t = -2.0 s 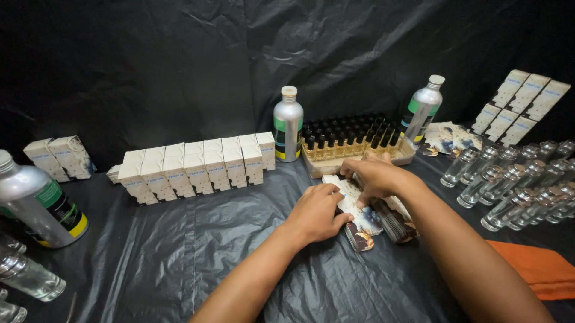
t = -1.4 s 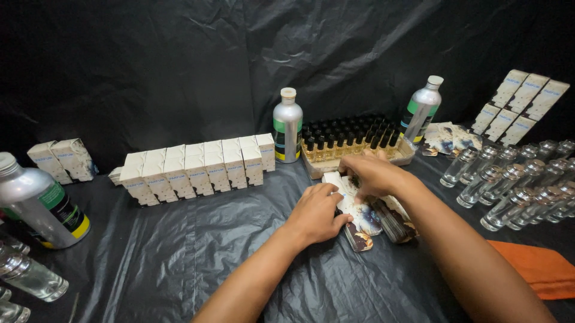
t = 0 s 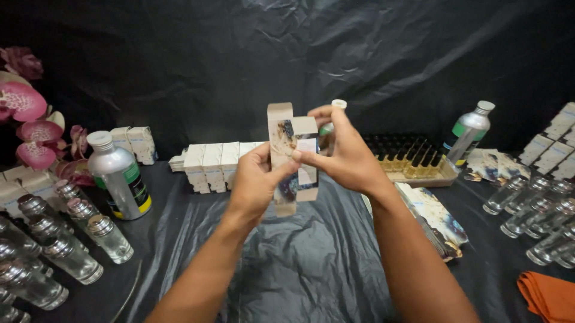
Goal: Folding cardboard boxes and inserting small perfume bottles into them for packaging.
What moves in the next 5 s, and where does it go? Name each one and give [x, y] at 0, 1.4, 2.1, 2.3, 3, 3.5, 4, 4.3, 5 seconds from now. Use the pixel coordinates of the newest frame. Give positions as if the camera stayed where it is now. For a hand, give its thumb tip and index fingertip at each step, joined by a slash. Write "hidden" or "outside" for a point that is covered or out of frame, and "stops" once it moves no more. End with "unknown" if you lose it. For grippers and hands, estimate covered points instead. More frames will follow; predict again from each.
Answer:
patterned cardboard perfume box: [293, 159] [292, 145] [293, 153] [292, 150] [286, 161] [299, 178] [307, 188] stops
left hand: [308, 161]/[300, 146] [284, 150]/[283, 149] [283, 150]/[278, 146] [283, 153]/[279, 151] [300, 183]/[271, 137] [308, 193]/[295, 161] [315, 200]/[302, 169] [313, 199]/[300, 172] [312, 203]/[301, 175]
right hand: [294, 158]/[307, 119] [290, 136]/[303, 137] [300, 136]/[319, 147] [293, 142]/[315, 159] [295, 166]/[297, 136] [327, 117]/[313, 123] [303, 149]/[301, 142] [314, 155]/[303, 144] [302, 155]/[297, 148]

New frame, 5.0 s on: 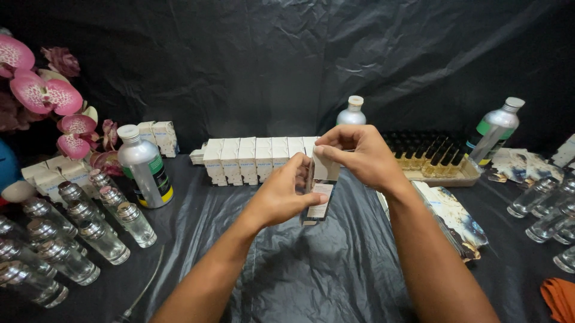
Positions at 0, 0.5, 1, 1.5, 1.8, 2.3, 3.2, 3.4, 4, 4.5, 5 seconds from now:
patterned cardboard perfume box: [320, 184] [320, 184] [320, 185] [321, 184] [321, 183] [306, 161] [323, 182] [324, 184] [324, 188] stops
left hand: [327, 198]/[317, 170] [326, 200]/[316, 171] [326, 200]/[317, 171] [327, 200]/[317, 172] [327, 199]/[317, 172] [311, 163]/[252, 123] [330, 204]/[319, 173] [334, 199]/[322, 173] stops
right hand: [319, 150]/[314, 143] [318, 149]/[315, 144] [322, 150]/[316, 142] [327, 151]/[317, 143] [327, 152]/[318, 141] [322, 180]/[317, 145] [330, 144]/[324, 147] [327, 147]/[325, 146] stops

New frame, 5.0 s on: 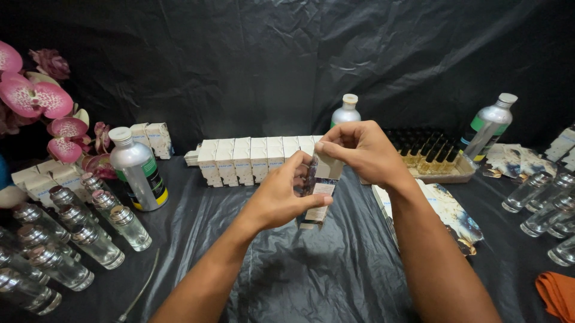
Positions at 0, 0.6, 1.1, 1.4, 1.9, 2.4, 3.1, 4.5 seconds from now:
patterned cardboard perfume box: [320, 188] [319, 189] [320, 186] [318, 175] [313, 172] [311, 176] [311, 178] [371, 188]
left hand: [331, 198]/[317, 169] [330, 198]/[317, 168] [328, 201]/[315, 168] [324, 196]/[310, 145] [324, 187]/[310, 136] [321, 181]/[307, 146] [322, 182]/[306, 140] [373, 200]/[363, 177]
right hand: [319, 148]/[316, 147] [319, 151]/[315, 147] [325, 153]/[317, 141] [334, 125]/[339, 115] [327, 146]/[319, 143] [321, 139]/[316, 134] [318, 149]/[314, 144] [427, 138]/[425, 133]

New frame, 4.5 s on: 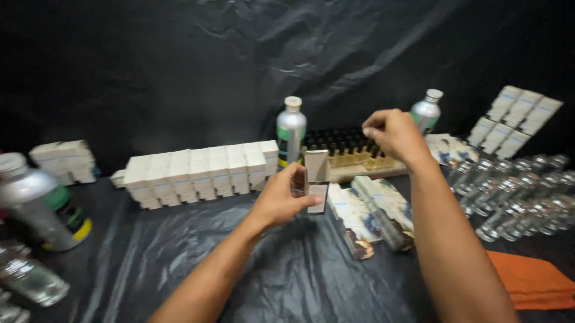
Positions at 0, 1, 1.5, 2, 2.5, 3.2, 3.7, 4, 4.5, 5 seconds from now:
patterned cardboard perfume box: [316, 188] [281, 195] [250, 208] [248, 210] [246, 207] [247, 209] [245, 208] [240, 206] [249, 204] [274, 182]
small perfume bottle with black cap: hidden [310, 131] [247, 188] hidden hidden hidden hidden hidden hidden hidden
left hand: [318, 201]/[307, 178] [285, 207]/[273, 186] [256, 217]/[243, 194] [255, 215]/[243, 195] [251, 208]/[230, 179] [252, 209]/[246, 192] [252, 207]/[235, 193] [246, 204]/[239, 194] [255, 211]/[247, 185] [251, 194]/[248, 175]
right hand: [366, 133]/[363, 128] [323, 122]/[320, 112] [250, 182]/[246, 179] [250, 197]/[248, 187] [251, 181]/[260, 175] [257, 170]/[256, 163] [244, 194]/[245, 190] [248, 198]/[244, 195] [250, 194]/[254, 184] [279, 181]/[278, 167]

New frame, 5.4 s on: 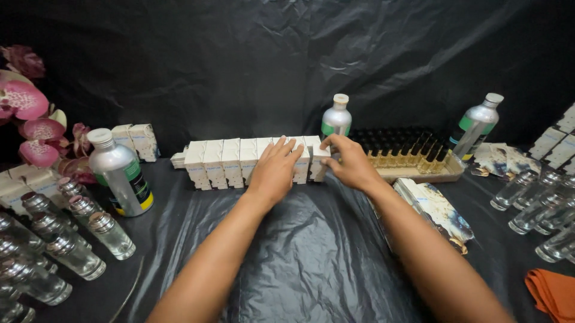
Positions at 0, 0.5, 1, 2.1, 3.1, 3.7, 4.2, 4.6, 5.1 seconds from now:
patterned cardboard perfume box: [389, 206] [389, 206] [389, 206] [389, 206] [414, 204] [416, 200] [375, 170] [301, 153] [288, 150]
left hand: [295, 171]/[300, 148] [298, 163]/[302, 151] [297, 164]/[300, 151] [378, 211]/[375, 196] [406, 208]/[384, 177] [418, 205]/[380, 182] [384, 175]/[369, 149] [315, 154]/[306, 139] [288, 156]/[283, 140]
right hand: [323, 161]/[322, 147] [319, 176]/[317, 146] [316, 174]/[313, 147] [396, 218]/[383, 180] [404, 176]/[402, 171] [396, 168]/[400, 168] [362, 142]/[360, 137] [301, 153]/[311, 134] [297, 144]/[307, 140]

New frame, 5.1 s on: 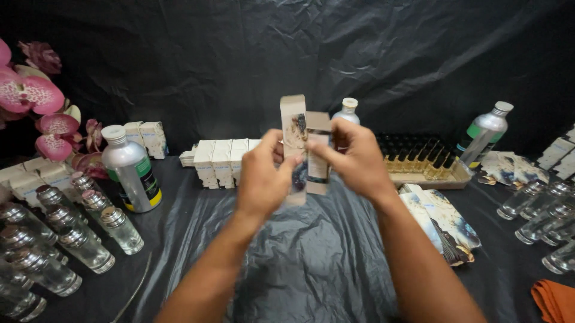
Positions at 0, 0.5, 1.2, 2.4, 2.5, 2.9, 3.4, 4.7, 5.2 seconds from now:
patterned cardboard perfume box: [304, 151] [305, 153] [306, 150] [298, 148] [300, 148] [303, 159] [314, 174] [321, 184] [322, 185]
left hand: [300, 157]/[295, 141] [303, 146]/[295, 140] [300, 143]/[293, 138] [280, 143]/[274, 125] [289, 145]/[280, 122] [310, 173]/[287, 135] [311, 197]/[311, 156] [318, 205]/[318, 171] [320, 206]/[319, 171]
right hand: [309, 145]/[319, 142] [319, 133]/[325, 139] [328, 130]/[326, 136] [308, 148]/[332, 118] [309, 151]/[324, 114] [305, 165]/[314, 136] [344, 119]/[333, 133] [322, 148]/[315, 140] [321, 149]/[314, 140]

